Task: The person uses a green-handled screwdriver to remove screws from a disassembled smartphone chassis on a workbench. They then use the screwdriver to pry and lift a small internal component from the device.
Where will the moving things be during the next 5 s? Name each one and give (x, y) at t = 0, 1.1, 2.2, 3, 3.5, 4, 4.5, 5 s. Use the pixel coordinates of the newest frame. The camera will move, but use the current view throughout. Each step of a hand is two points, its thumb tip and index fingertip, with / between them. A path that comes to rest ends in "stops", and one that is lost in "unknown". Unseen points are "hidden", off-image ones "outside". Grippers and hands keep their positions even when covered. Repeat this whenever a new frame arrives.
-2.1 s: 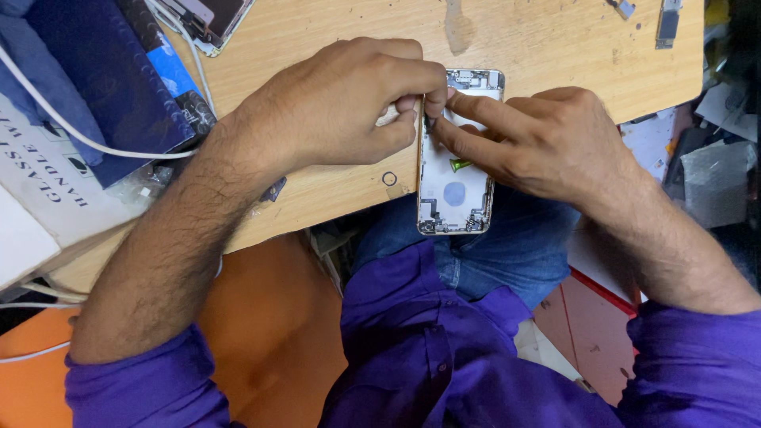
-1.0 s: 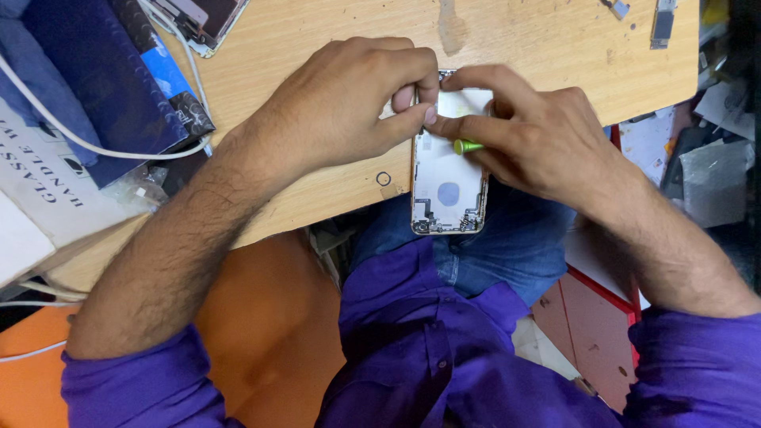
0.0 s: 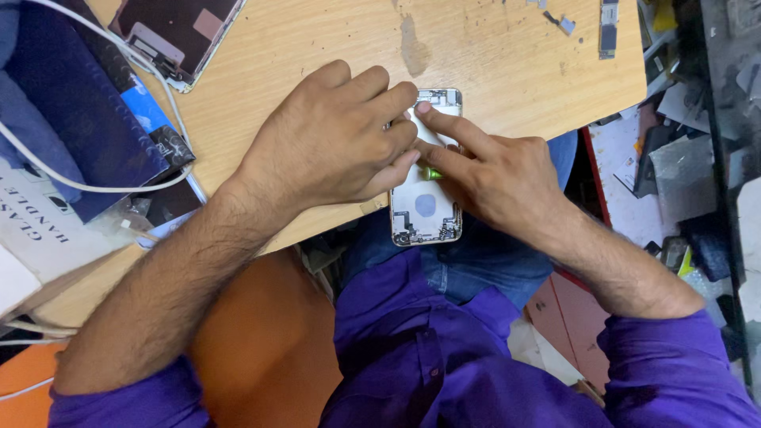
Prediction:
green-handled screwdriver: (434, 174) (492, 151) (476, 126) (469, 126) (461, 122) (463, 131) (473, 134) (472, 132)
left hand: (408, 158)/(382, 133) (409, 140)/(405, 122) (397, 141)/(398, 110) (393, 136)/(397, 107) (391, 144)/(388, 117) (391, 150)/(392, 122) (391, 149)/(390, 126) (386, 142)/(388, 120)
right hand: (438, 179)/(426, 149) (485, 150)/(466, 116) (456, 123)/(449, 103) (440, 117)/(443, 103) (443, 119)/(439, 101) (443, 119)/(440, 101) (447, 112)/(444, 101) (445, 109)/(442, 99)

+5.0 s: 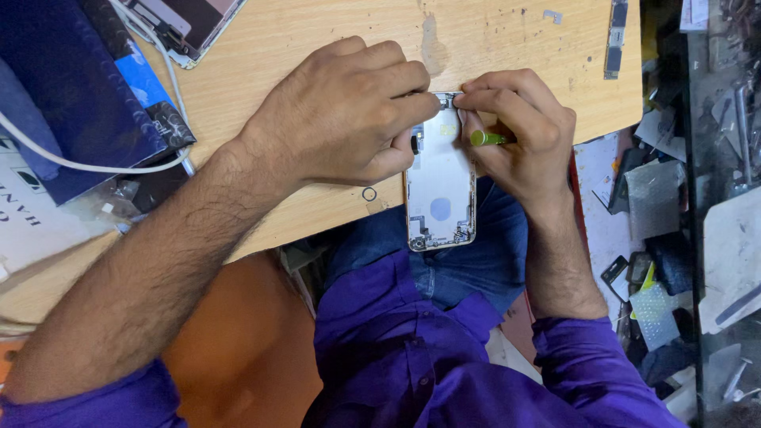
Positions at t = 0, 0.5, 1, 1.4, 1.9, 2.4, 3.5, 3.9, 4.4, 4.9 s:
green-handled screwdriver: (489, 138) (486, 135) (474, 150) (469, 148) (474, 143) (471, 141) (454, 146) (470, 148) (462, 146) (635, 174)
left hand: (402, 136)/(408, 113) (406, 144)/(406, 113) (403, 133)/(406, 114) (397, 129)/(399, 115) (395, 138)/(398, 116) (401, 144)/(397, 116) (393, 129)/(395, 109) (391, 129)/(392, 113) (400, 123)/(399, 98) (410, 120)/(437, 91)
right hand: (464, 110)/(464, 100) (466, 106)/(465, 98) (454, 115)/(452, 108) (448, 128)/(443, 110) (457, 124)/(450, 111) (456, 122)/(448, 106) (450, 144)/(431, 112) (454, 126)/(434, 105) (447, 128)/(438, 106) (627, 184)/(620, 163)

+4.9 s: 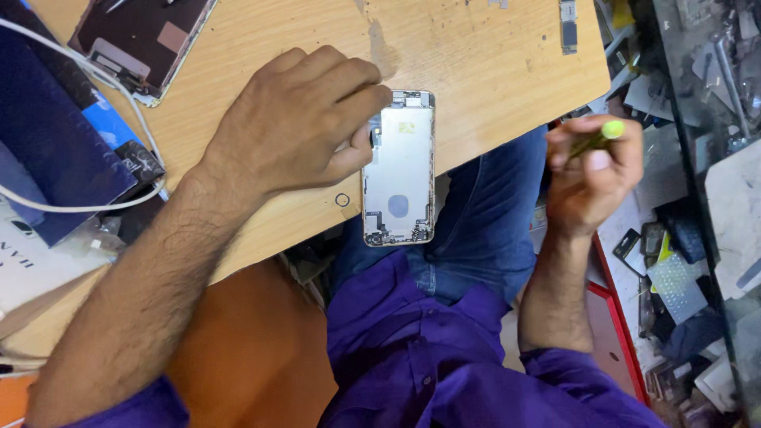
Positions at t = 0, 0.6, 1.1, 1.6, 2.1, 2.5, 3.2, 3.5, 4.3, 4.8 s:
green-handled screwdriver: (597, 139) (633, 146) outside (638, 6) (596, 11) (638, 23) (483, 31) (476, 36) (480, 61) (471, 86)
left hand: (361, 131)/(379, 100) (376, 148)/(404, 103) (374, 149)/(408, 91) (376, 140)/(404, 87) (373, 137)/(397, 87) (377, 136)/(395, 88) (376, 154)/(391, 96) (377, 149)/(386, 93) (394, 123)/(380, 112) (390, 123)/(372, 114)
right hand: (591, 150)/(581, 131) (626, 146)/(653, 138) (576, 4)/outside (591, 15)/(723, 2) (556, 32)/(671, 5) (605, 35)/(733, 19) (451, 58)/outside (447, 60)/outside (441, 87)/(555, 23) (432, 104)/(536, 61)

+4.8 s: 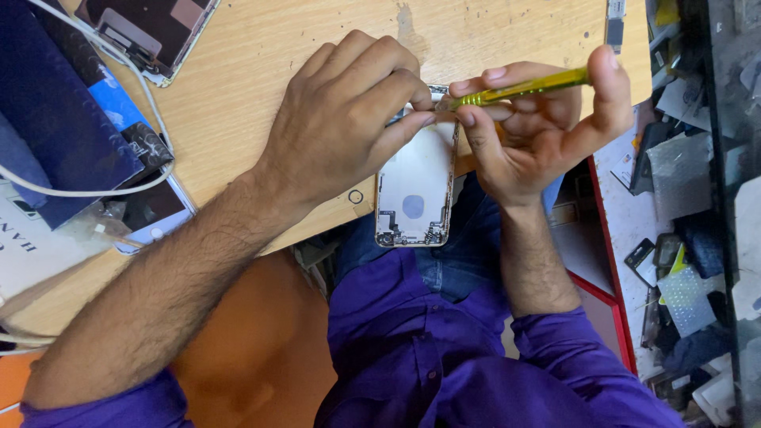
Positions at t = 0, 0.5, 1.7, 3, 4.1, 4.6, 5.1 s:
green-handled screwdriver: (521, 89) (554, 99) (535, 67) (498, 71) (493, 82) (685, 1) (667, 38)
left hand: (424, 123)/(406, 111) (440, 136)/(429, 93) (429, 158)/(442, 96) (425, 154)/(437, 95) (430, 149)/(440, 102) (440, 158)/(452, 95) (436, 126)/(429, 92)
right hand: (471, 103)/(606, 69) (507, 103)/(674, 74) (490, 89)/(623, 31) (465, 90)/(532, 50) (462, 97)/(489, 31) (624, 14)/outside (596, 38)/outside

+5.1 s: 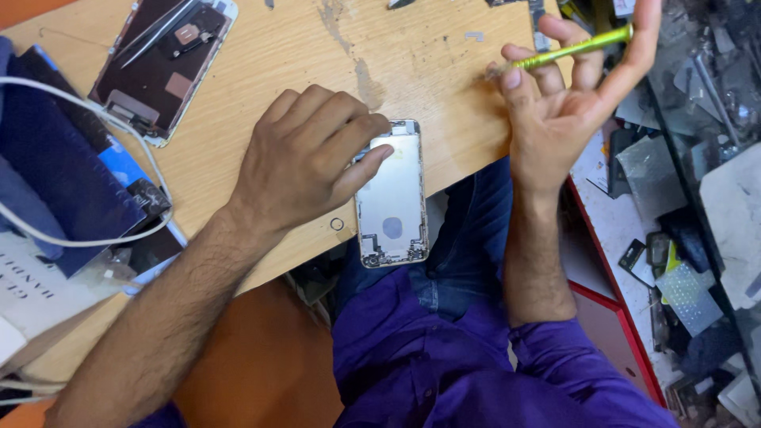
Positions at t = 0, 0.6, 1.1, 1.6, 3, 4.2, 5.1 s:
green-handled screwdriver: (565, 51) (477, 105) (480, 116) (478, 124) (417, 91) (397, 85) (398, 99)
left hand: (388, 152)/(375, 125) (383, 144)/(380, 130) (380, 147)/(369, 135) (380, 149)/(365, 136) (366, 153)/(362, 126) (362, 154)/(354, 132) (370, 145)/(363, 131)
right hand: (509, 60)/(648, 22) (427, 119)/(574, 74) (430, 128)/(570, 101) (429, 135)/(573, 110) (398, 115)/(437, 39) (385, 109)/(402, 43) (382, 111)/(388, 60)

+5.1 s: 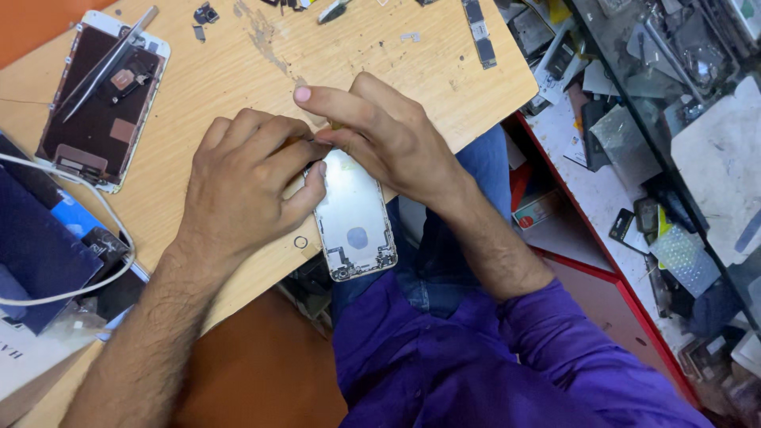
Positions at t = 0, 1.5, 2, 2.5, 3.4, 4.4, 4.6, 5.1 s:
green-handled screwdriver: (334, 124) (415, 33) (448, 55) (366, 127) (360, 175) (378, 178) (442, 70) (451, 47)
small silver metal bracket: (409, 37) hidden (413, 57) (328, 137) (323, 153) (335, 148) (406, 50) (401, 43)
left hand: (321, 170)/(312, 158) (286, 157)/(285, 141) (287, 157)/(285, 142) (309, 165)/(290, 152) (309, 163)/(301, 160) (305, 168)/(301, 165) (305, 158)/(295, 154) (298, 153)/(288, 151)
right hand: (325, 136)/(312, 90) (426, 59)/(426, 42) (427, 57)/(423, 52) (335, 136)/(340, 141) (323, 151)/(318, 142) (353, 140)/(346, 136) (423, 62)/(416, 54) (450, 46)/(446, 39)

